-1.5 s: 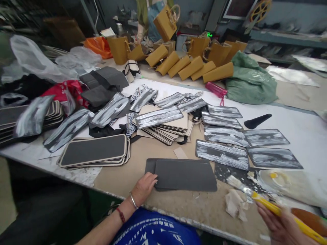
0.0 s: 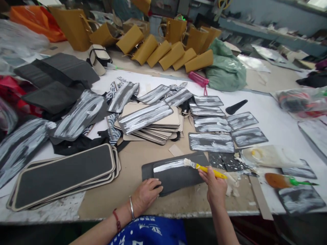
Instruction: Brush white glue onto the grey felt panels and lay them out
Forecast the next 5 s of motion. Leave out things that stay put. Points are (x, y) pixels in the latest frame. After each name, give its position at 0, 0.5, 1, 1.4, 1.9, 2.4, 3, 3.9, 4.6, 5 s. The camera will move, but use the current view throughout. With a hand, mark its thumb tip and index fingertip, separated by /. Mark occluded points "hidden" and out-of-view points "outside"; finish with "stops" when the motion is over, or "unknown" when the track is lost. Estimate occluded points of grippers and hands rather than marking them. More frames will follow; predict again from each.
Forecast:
yellow-handled glue brush: (204, 169) (229, 175) (177, 194) (215, 190) (239, 189) (213, 183) (196, 190) (190, 194) (190, 193) (175, 187)
left hand: (157, 192)/(164, 189) (157, 193)/(164, 189) (148, 187)/(159, 187) (151, 188)/(161, 190) (153, 189)/(161, 187) (156, 182)/(155, 176) (154, 184)/(158, 176) (152, 186)/(156, 174) (156, 181)/(157, 182) (155, 181)/(155, 183)
right hand: (208, 166)/(205, 168) (228, 172)/(223, 173) (182, 193)/(178, 191) (218, 189)/(214, 187) (241, 186)/(234, 184) (214, 185)/(212, 177) (194, 196)/(194, 184) (187, 199)/(188, 188) (188, 198)/(188, 187) (180, 189)/(177, 184)

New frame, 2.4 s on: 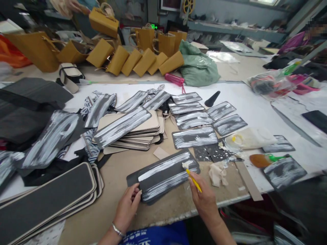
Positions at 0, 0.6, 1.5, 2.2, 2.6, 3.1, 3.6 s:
yellow-handled glue brush: (193, 178) (176, 190) (171, 195) (171, 194) (156, 192) (153, 184) (205, 172)
left hand: (140, 191)/(140, 185) (137, 193)/(142, 183) (137, 196)/(142, 181) (140, 189)/(142, 190) stops
right hand: (194, 179)/(191, 172) (175, 196)/(173, 184) (168, 201)/(168, 189) (169, 199)/(169, 188) (161, 192)/(160, 187) (154, 184)/(154, 181) (203, 170)/(201, 171)

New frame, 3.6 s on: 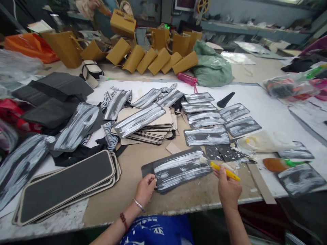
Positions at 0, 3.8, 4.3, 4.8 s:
yellow-handled glue brush: (220, 168) hidden hidden (204, 165)
grey felt panel: (182, 168) (39, 201) (32, 195) (39, 197)
left hand: (157, 179)/(157, 181) outside outside unknown

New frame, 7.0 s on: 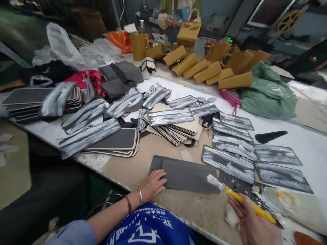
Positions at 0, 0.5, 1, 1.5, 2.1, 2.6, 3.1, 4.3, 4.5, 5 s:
yellow-handled glue brush: (239, 198) (181, 169) (213, 177) (229, 195) (208, 195) (250, 212) (221, 197) (188, 189) (178, 182) (194, 186)
left hand: (163, 187)/(167, 182) (160, 187)/(165, 182) (160, 184)/(166, 182) (161, 183)/(166, 181) (157, 178)/(165, 181) (159, 185)/(166, 182) (162, 185)/(166, 181) (153, 177)/(163, 178) (153, 177)/(162, 178) (155, 180)/(164, 181)
right hand: (233, 192)/(230, 192) (184, 167)/(183, 168) (215, 174)/(213, 176) (232, 193)/(227, 191) (212, 195)/(208, 194) (246, 209)/(241, 202) (212, 196)/(210, 187) (187, 188)/(187, 187) (182, 181)/(181, 180) (198, 186)/(197, 186)

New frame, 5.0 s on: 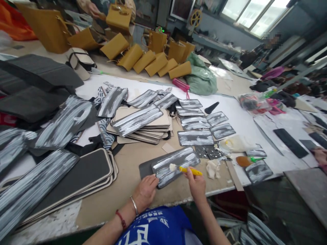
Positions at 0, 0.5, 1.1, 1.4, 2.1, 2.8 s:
yellow-handled glue brush: (186, 170) (188, 182) (170, 170) (174, 168) (199, 171) (198, 173)
left hand: (152, 188)/(161, 183) (156, 186)/(160, 184) (157, 188)/(162, 182) (160, 189)/(162, 183) (151, 172)/(154, 165) (160, 175)/(157, 177)
right hand: (189, 169)/(187, 169) (190, 185)/(187, 179) (175, 169)/(172, 168) (181, 166)/(176, 166) (199, 174)/(195, 168) (197, 176)/(194, 170)

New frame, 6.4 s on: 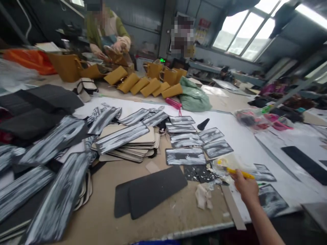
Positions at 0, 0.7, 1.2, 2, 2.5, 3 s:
yellow-handled glue brush: (237, 172) (147, 188) (186, 173) (187, 182) (188, 188) (176, 185)
right hand: (236, 170)/(233, 177) (148, 184)/(151, 184) (186, 170)/(186, 173) unknown

